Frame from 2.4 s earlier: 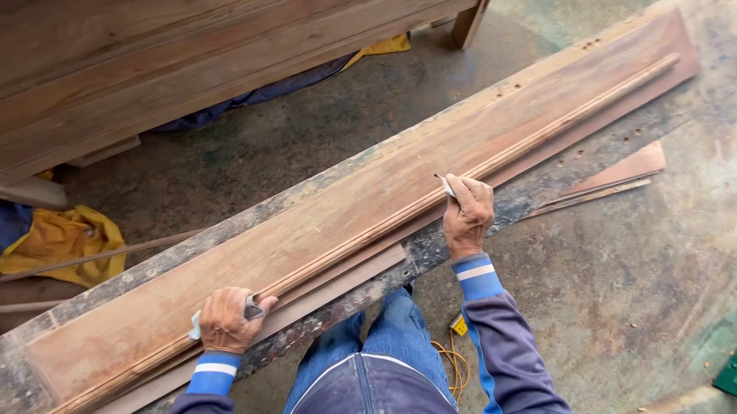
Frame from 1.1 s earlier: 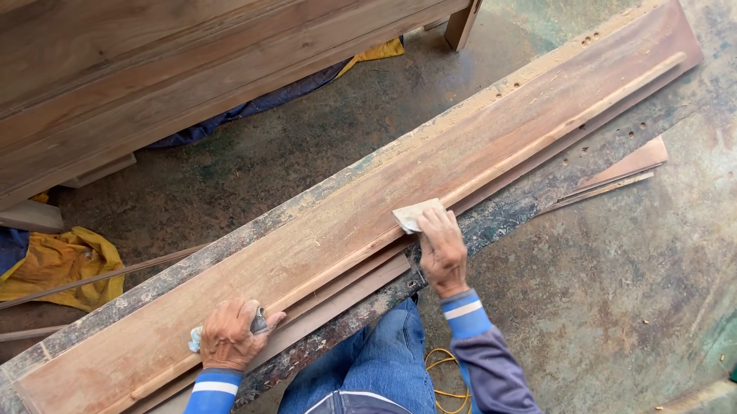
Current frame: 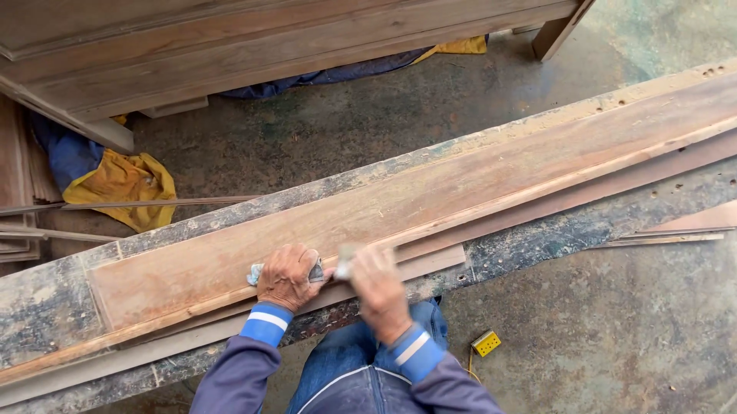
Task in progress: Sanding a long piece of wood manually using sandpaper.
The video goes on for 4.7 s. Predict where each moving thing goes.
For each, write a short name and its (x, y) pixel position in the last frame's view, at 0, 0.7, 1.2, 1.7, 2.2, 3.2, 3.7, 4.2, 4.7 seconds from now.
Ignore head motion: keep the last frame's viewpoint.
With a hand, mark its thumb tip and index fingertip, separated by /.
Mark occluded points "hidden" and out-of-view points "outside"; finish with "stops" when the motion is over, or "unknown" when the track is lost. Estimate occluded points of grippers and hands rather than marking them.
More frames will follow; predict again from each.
long thin wooden molding strip: (374, 250) (386, 241) (385, 245) (357, 263) (330, 284) (330, 284) (330, 284) (339, 275) (345, 268)
folded gray sandpaper: (346, 265) (508, 197) (512, 194) (537, 205) (477, 232) (370, 290) (280, 291) (274, 294) (258, 300)
gray sandpaper with light blue torn end: (313, 271) (308, 270) (307, 274) (296, 272) (299, 279) (367, 322) (402, 299) (419, 292) (474, 263)
left hand: (332, 270)/(311, 264) (330, 274)/(307, 262) (328, 277)/(302, 268) (319, 277)/(296, 269) (277, 244)/(297, 242) (328, 308)/(323, 276) (276, 289)/(287, 273) (266, 293)/(270, 277) (265, 291)/(261, 283)
right hand: (359, 273)/(351, 264) (490, 212)/(482, 207) (495, 202)/(489, 202) (544, 205)/(534, 201) (496, 226)/(486, 218) (378, 307)/(372, 300) (401, 306)/(404, 284) (419, 293)/(422, 279) (472, 273)/(487, 252)

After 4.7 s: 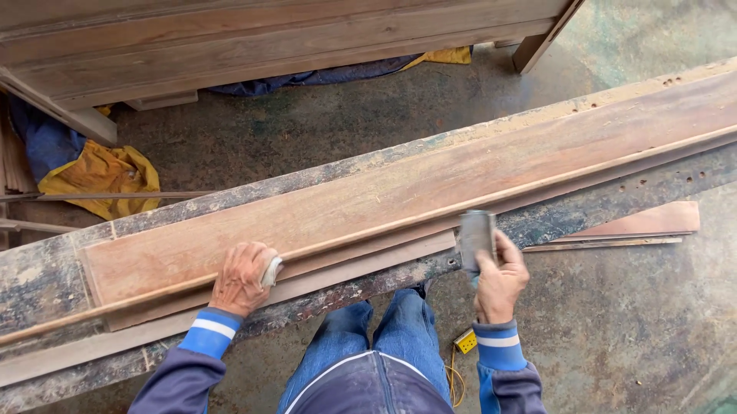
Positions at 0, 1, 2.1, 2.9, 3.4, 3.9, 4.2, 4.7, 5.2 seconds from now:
long thin wooden molding strip: (363, 235) (379, 227) (395, 218) (392, 218) (341, 240) stops
folded gray sandpaper: (272, 270) (299, 255) (297, 254) (294, 252) (264, 219) (297, 290) (331, 334) (377, 303) (375, 256)
gray sandpaper with light blue torn end: (477, 240) (417, 209) (507, 179) (475, 181) (436, 208) (393, 245) (321, 297) (383, 355) (299, 312)
left hand: (278, 262)/(275, 254) (316, 253)/(298, 240) (313, 247)/(297, 236) (309, 250)/(294, 237) (275, 216)/(279, 208) (242, 268)/(299, 255) (286, 303)/(321, 273) (311, 338)/(338, 293) (285, 303)/(287, 274)
right hand: (476, 249)/(489, 229) (404, 237)/(416, 216) (494, 195)/(490, 184) (466, 203)/(464, 189) (452, 233)/(444, 215) (413, 257)/(404, 240) (358, 327)/(334, 317) (405, 314)/(386, 299) (402, 264)/(389, 247)

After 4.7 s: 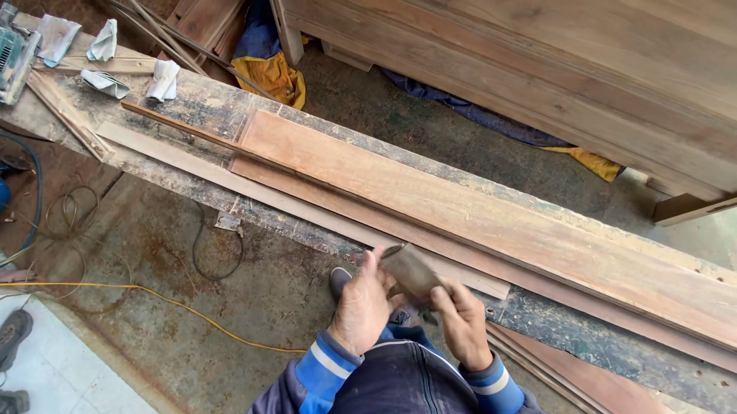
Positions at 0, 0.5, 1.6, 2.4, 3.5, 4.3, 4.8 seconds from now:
long thin wooden molding strip: (397, 216) (397, 216) (438, 223) (440, 232) hidden hidden (442, 237)
folded gray sandpaper: (412, 274) (432, 243) (461, 216) (476, 230) (617, 298) (619, 295) (585, 277)
gray sandpaper with light blue torn end: (397, 306) (354, 238) (343, 183) (341, 190) hidden hidden (349, 198)
left hand: (361, 252)/(393, 243) (351, 223)/(362, 208) (357, 189)/(350, 175) (351, 199)/(348, 179) unknown
right hand: (429, 296)/(420, 276) (450, 261)/(446, 245) (429, 222)/(456, 209) (457, 250)/(460, 233) (577, 295)/(595, 284) (594, 300)/(599, 288) (545, 277)/(557, 261)

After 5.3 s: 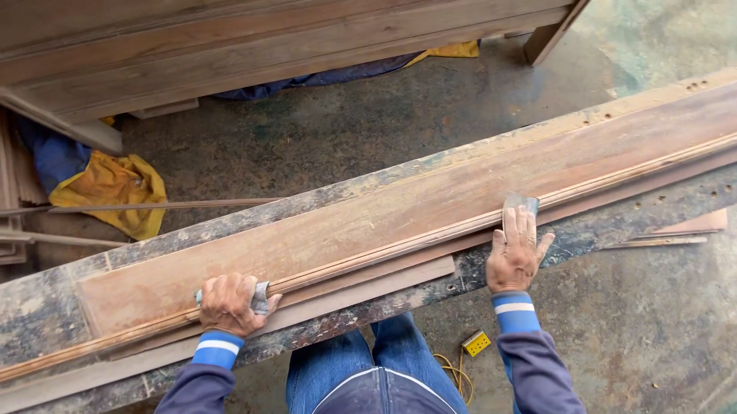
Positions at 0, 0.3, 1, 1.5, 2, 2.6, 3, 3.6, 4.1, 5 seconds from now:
long thin wooden molding strip: (363, 260) (359, 263) (366, 254) (377, 260) (363, 262) (371, 253) (368, 257) (378, 265) (368, 269) (358, 257)
folded gray sandpaper: (521, 207) (366, 247) (511, 195) (516, 207) (450, 230) (471, 203) (438, 214) (464, 225) (480, 220) (402, 245)
gray sandpaper with light blue torn end: (259, 297) (262, 300) (259, 295) (251, 300) (247, 299) (263, 301) (262, 294) (271, 305) (271, 307) (261, 292)
left hand: (276, 294)/(251, 288) (278, 296)/(252, 289) (276, 292)/(252, 286) (268, 295)/(245, 285) (264, 302)/(245, 283) (283, 295)/(263, 285) (282, 292)/(258, 284) (289, 298)/(263, 298) (288, 301)/(264, 299) (280, 288)/(255, 285)
right hand: (486, 233)/(497, 209) (381, 275)/(377, 250) (477, 224)/(484, 200) (493, 238)/(505, 215) (457, 250)/(464, 226) (465, 226)/(467, 201) (437, 241)/(438, 217) (460, 252)/(462, 226) (469, 249)/(471, 225) (380, 270)/(395, 248)

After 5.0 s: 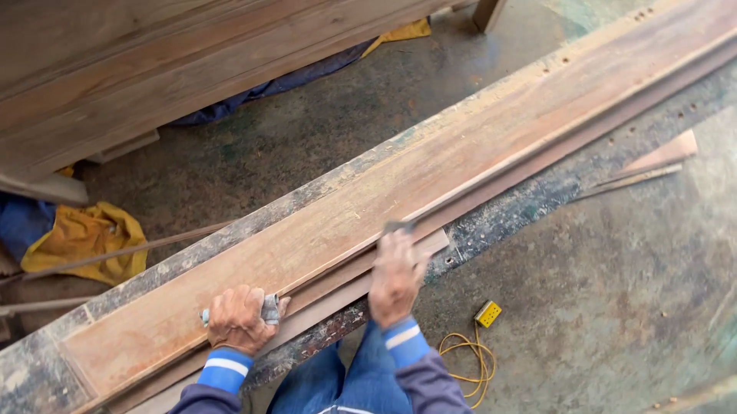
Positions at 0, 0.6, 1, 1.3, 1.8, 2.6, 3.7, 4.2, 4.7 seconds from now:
folded gray sandpaper: (397, 229) (465, 186) (486, 182) (403, 226) (381, 235) (334, 249) (416, 222) (437, 204) (409, 221)
right hand: (382, 258)/(392, 233) (423, 202)/(448, 188) (445, 192)/(467, 178) (382, 238)/(404, 221) (367, 244)/(389, 225) (320, 279)/(331, 255) (384, 245)/(398, 225) (402, 228)/(414, 210) (371, 252)/(382, 232)

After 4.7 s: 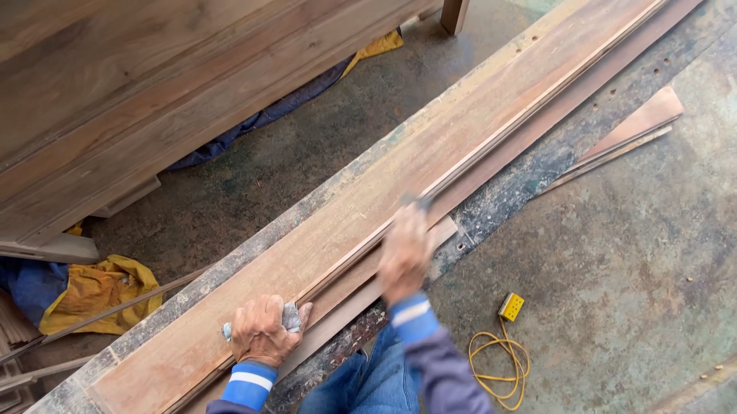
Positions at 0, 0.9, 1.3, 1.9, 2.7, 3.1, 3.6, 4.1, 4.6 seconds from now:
long thin wooden molding strip: (371, 241) (368, 246) (374, 238) (378, 238) (370, 242) (372, 234) (373, 232) (355, 246) (352, 249)
folded gray sandpaper: (415, 204) (398, 226) (428, 197) (359, 255) (456, 166) (520, 107) (471, 129) (415, 180) (367, 231)
right hand: (383, 239)/(390, 218) (373, 259)/(379, 238) (395, 231)/(400, 207) (358, 273)/(360, 252) (431, 190)/(442, 172) (490, 128)/(494, 124) (450, 168)/(451, 152) (405, 220)/(402, 196) (386, 249)/(377, 226)

